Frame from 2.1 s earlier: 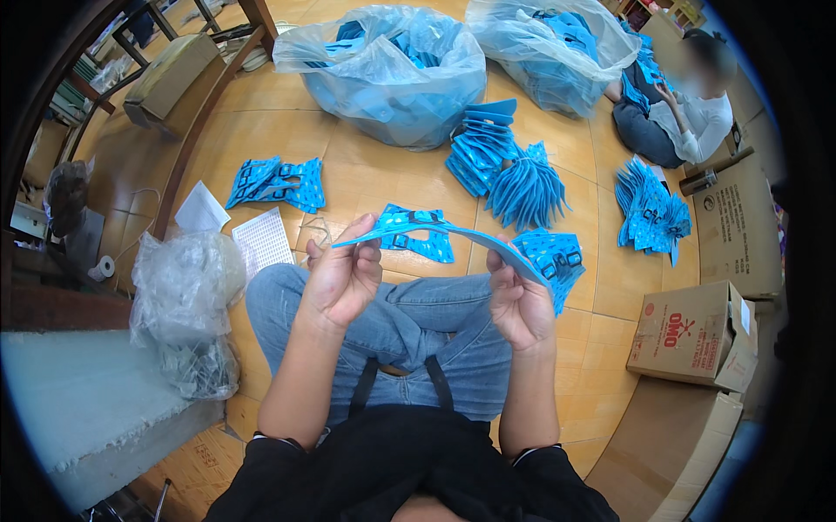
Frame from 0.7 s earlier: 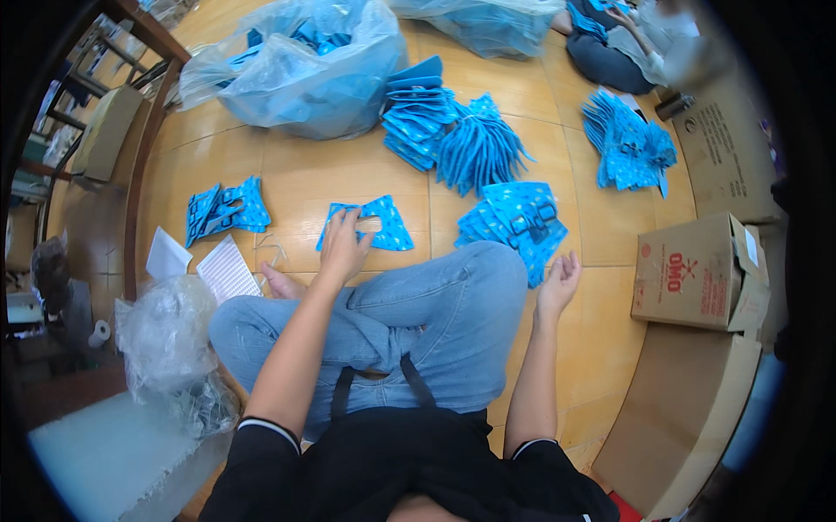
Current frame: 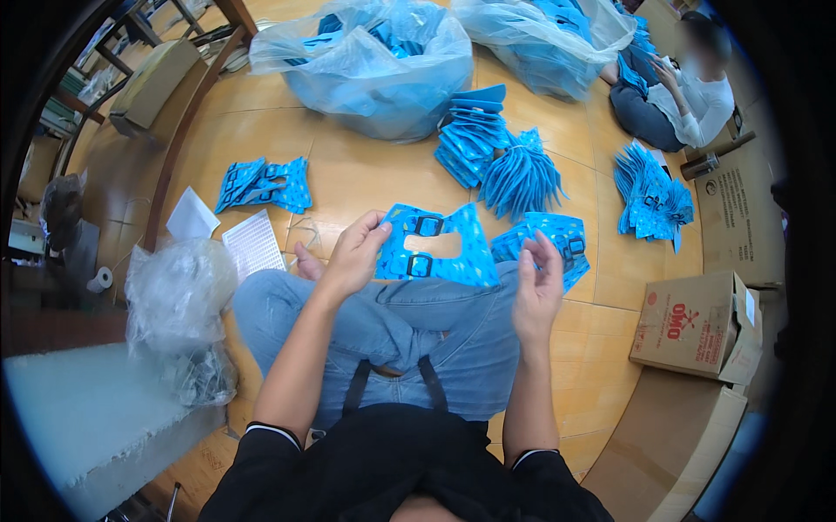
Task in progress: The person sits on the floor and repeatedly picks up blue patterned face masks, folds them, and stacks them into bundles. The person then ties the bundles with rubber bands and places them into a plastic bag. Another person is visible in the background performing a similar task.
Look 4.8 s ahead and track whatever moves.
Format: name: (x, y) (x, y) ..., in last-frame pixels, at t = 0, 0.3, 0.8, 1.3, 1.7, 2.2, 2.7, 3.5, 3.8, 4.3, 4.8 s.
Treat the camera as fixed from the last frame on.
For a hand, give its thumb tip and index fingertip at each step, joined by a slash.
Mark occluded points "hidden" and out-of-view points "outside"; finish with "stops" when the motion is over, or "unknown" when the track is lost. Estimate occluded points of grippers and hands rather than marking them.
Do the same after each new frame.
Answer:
blue patterned mask piece with black buckles: (435, 245) (412, 271) (408, 267) (419, 268) (431, 257) (417, 260) (438, 243) (409, 237) (408, 237) (402, 216) (416, 223)
left hand: (387, 225)/(395, 230) (355, 239)/(371, 251) (321, 234)/(343, 248) (339, 234)/(354, 236) (343, 242)/(351, 228) (340, 227)/(349, 214) (347, 241)/(349, 216) (316, 263)/(320, 217) (315, 267)/(320, 219) (309, 247)/(320, 219) (299, 237)/(324, 223)
right hand: (525, 255)/(536, 235) (473, 255)/(459, 246) (495, 249)/(489, 249) (499, 259)/(495, 250) (497, 267)/(502, 257) (496, 260)/(482, 253) (517, 255)/(511, 244) (539, 248)/(496, 233) (546, 250)/(500, 234) (552, 260)/(494, 231) (513, 269)/(486, 240)

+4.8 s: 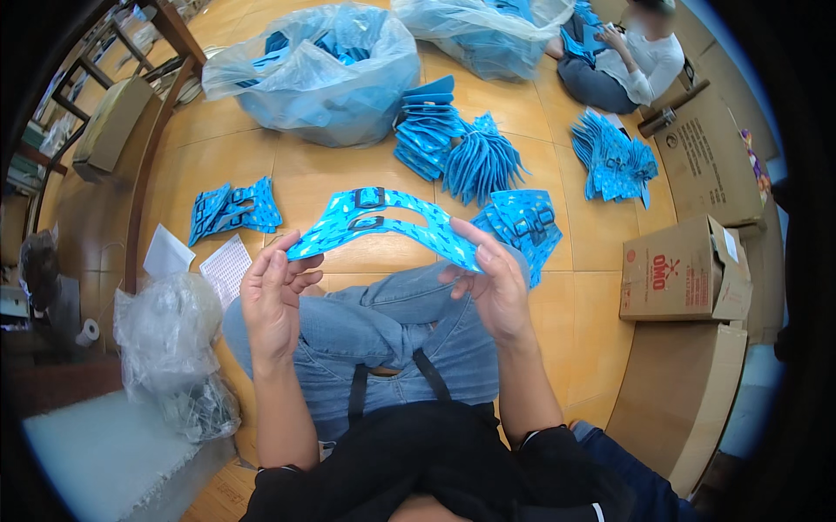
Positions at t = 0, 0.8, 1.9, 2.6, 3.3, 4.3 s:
blue patterned mask piece with black buckles: (385, 218) (389, 244) (422, 296) (403, 312) (403, 321) (412, 317)
strip of pale yellow tape: hidden hidden (423, 281) (399, 262) (404, 274) (454, 256)
left hand: (276, 250)/(297, 234) (274, 247)/(293, 270) (398, 295)/(392, 286) (410, 319)/(403, 295) (411, 324)/(408, 305) (401, 328)/(402, 314)
right hand: (486, 246)/(456, 224) (520, 233)/(458, 237) (458, 251)/(458, 253) (411, 298)/(411, 279) (417, 291)/(427, 285) (487, 238)/(476, 236)

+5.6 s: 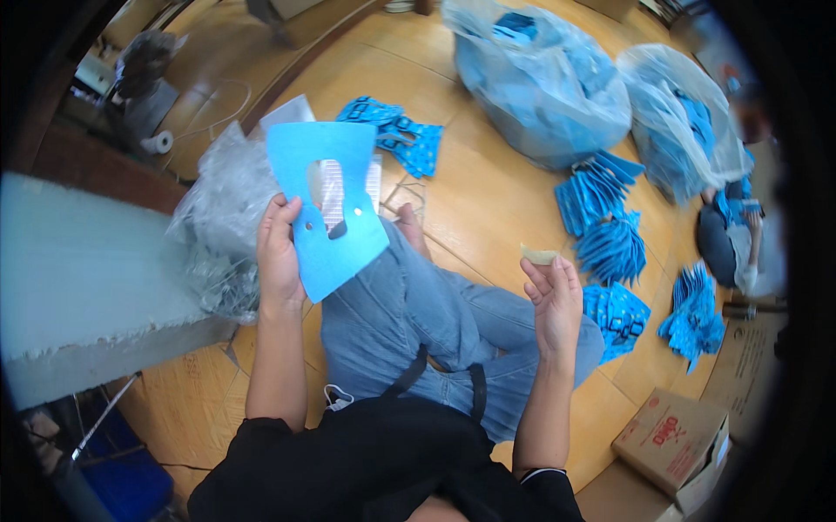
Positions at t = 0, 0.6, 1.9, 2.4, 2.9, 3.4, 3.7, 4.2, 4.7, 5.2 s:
blue patterned mask piece with black buckles: (327, 202) (399, 274) (541, 285) (554, 309) (577, 306) (611, 326) hidden hidden hidden hidden
stack of blue patterned mask pieces: (614, 321) (614, 321) (614, 321) (614, 321) (614, 321) (614, 321) (581, 318) (592, 332) (638, 401) (560, 391)
strip of pale yellow tape: (539, 256) (455, 197) (431, 203) stops
left hand: (296, 202)/(306, 199) (376, 267)/(364, 279) (505, 302)/(525, 297) (500, 257)/(500, 236) (561, 261)/(556, 259) (628, 303)/(628, 275) (574, 274)/(563, 282) (605, 293)/(595, 311) (641, 333)/(634, 364) (561, 340)/(563, 347)
right hand: (559, 260)/(546, 255) (460, 201)/(456, 204) (575, 327)/(567, 295) (582, 347)/(581, 315) (591, 344)/(608, 321) (620, 340)/(644, 329) (584, 334)/(600, 325) (585, 342)/(593, 336) (643, 401)/(650, 384) (589, 395)/(616, 377)

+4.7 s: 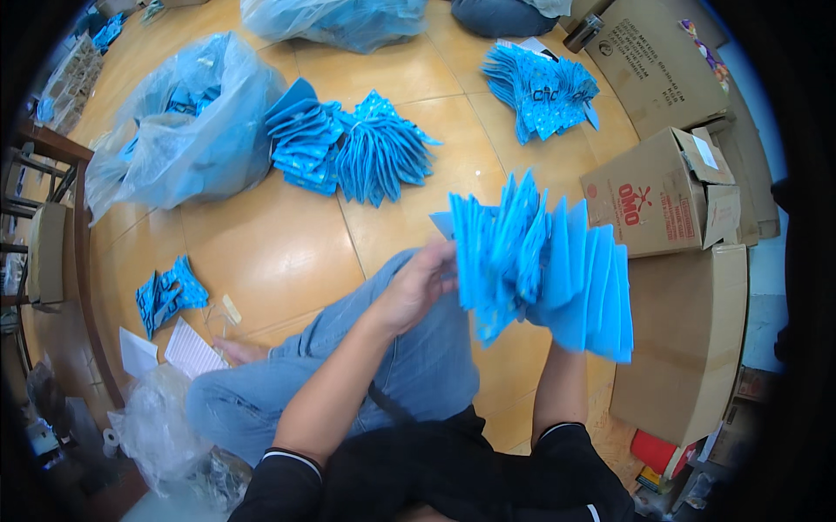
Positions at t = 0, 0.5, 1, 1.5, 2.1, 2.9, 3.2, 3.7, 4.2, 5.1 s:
stack of blue patterned mask pieces: (536, 268) (438, 347) (414, 330) (329, 375) (352, 364) (272, 270) (275, 264) (278, 263) (284, 271) (284, 278)
left hand: (437, 231)/(481, 249) (385, 315)/(405, 304) (380, 338)/(383, 310) (296, 404)/(303, 376) (320, 374)/(324, 356) (258, 262)/(224, 252) (281, 269)/(235, 249) (277, 268)/(240, 250) (279, 277)/(253, 263) (267, 278)/(259, 278)
right hand: (543, 259)/(539, 225) (463, 331)/(470, 288) (462, 294)/(453, 270) (339, 349)/(314, 337) (340, 348)/(318, 314) (283, 241)/(269, 218) (291, 248)/(277, 216) (295, 239)/(306, 252) (285, 262)/(295, 255) (281, 259)/(291, 259)

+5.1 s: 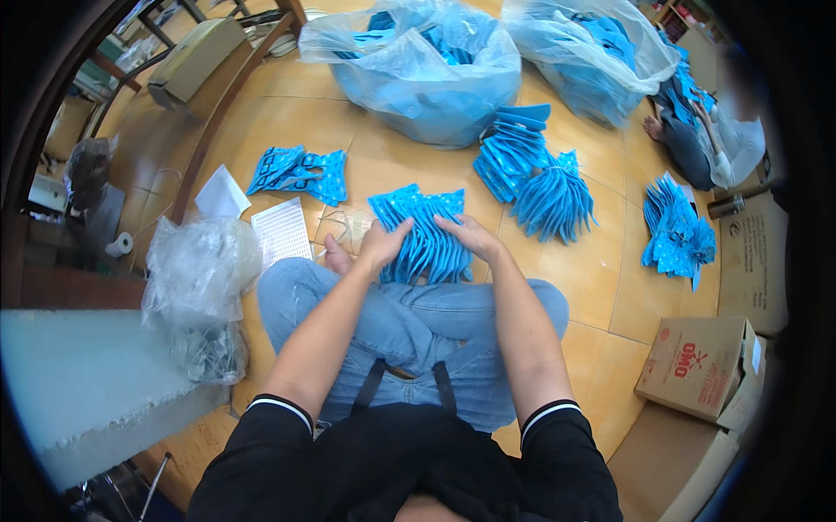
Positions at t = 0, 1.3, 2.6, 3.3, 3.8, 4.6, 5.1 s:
thin rubber band: (334, 228) (334, 228) (326, 217) (311, 172) (375, 227) hidden hidden
left hand: (413, 224)/(398, 219) (396, 226)/(375, 224) (344, 214)/(339, 210) (312, 167)/(321, 170) (376, 229)/(379, 233) (402, 209)/(407, 228) (407, 207)/(422, 223)
right hand: (437, 219)/(436, 225) (442, 204)/(453, 215) (410, 233)/(446, 201) (410, 232)/(445, 203) (414, 230)/(445, 205) (432, 211)/(423, 231) (431, 213)/(421, 230)

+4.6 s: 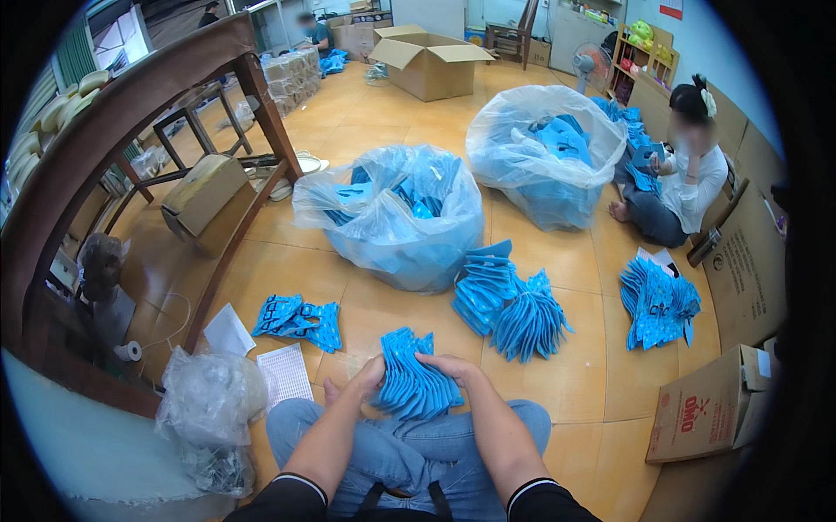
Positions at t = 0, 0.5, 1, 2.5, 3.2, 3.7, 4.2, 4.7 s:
left hand: (392, 353)/(397, 369) (395, 351)/(411, 363) (398, 354)/(405, 372) (374, 360)/(379, 365) (374, 355)/(393, 361) (375, 344)/(406, 361) (378, 344)/(410, 358) (375, 344)/(405, 354)

